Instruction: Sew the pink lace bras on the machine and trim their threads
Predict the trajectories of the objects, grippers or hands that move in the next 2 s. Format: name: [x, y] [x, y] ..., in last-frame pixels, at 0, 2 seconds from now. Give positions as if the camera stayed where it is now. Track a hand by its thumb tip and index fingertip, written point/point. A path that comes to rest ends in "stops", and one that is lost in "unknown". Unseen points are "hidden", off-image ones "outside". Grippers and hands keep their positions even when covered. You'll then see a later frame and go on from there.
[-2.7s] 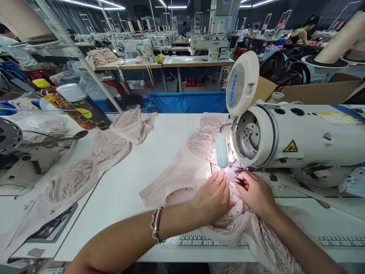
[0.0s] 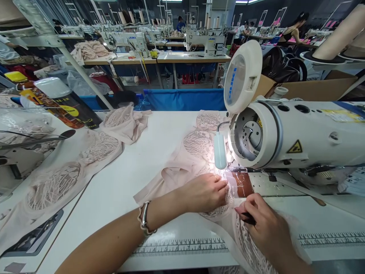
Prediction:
pink lace bra: [220, 199] [202, 168]
black thread snips: [247, 218] [248, 184]
left hand: [228, 199]/[225, 194] [228, 192]/[223, 182]
right hand: [244, 207]/[245, 216] [247, 180]/[233, 174]

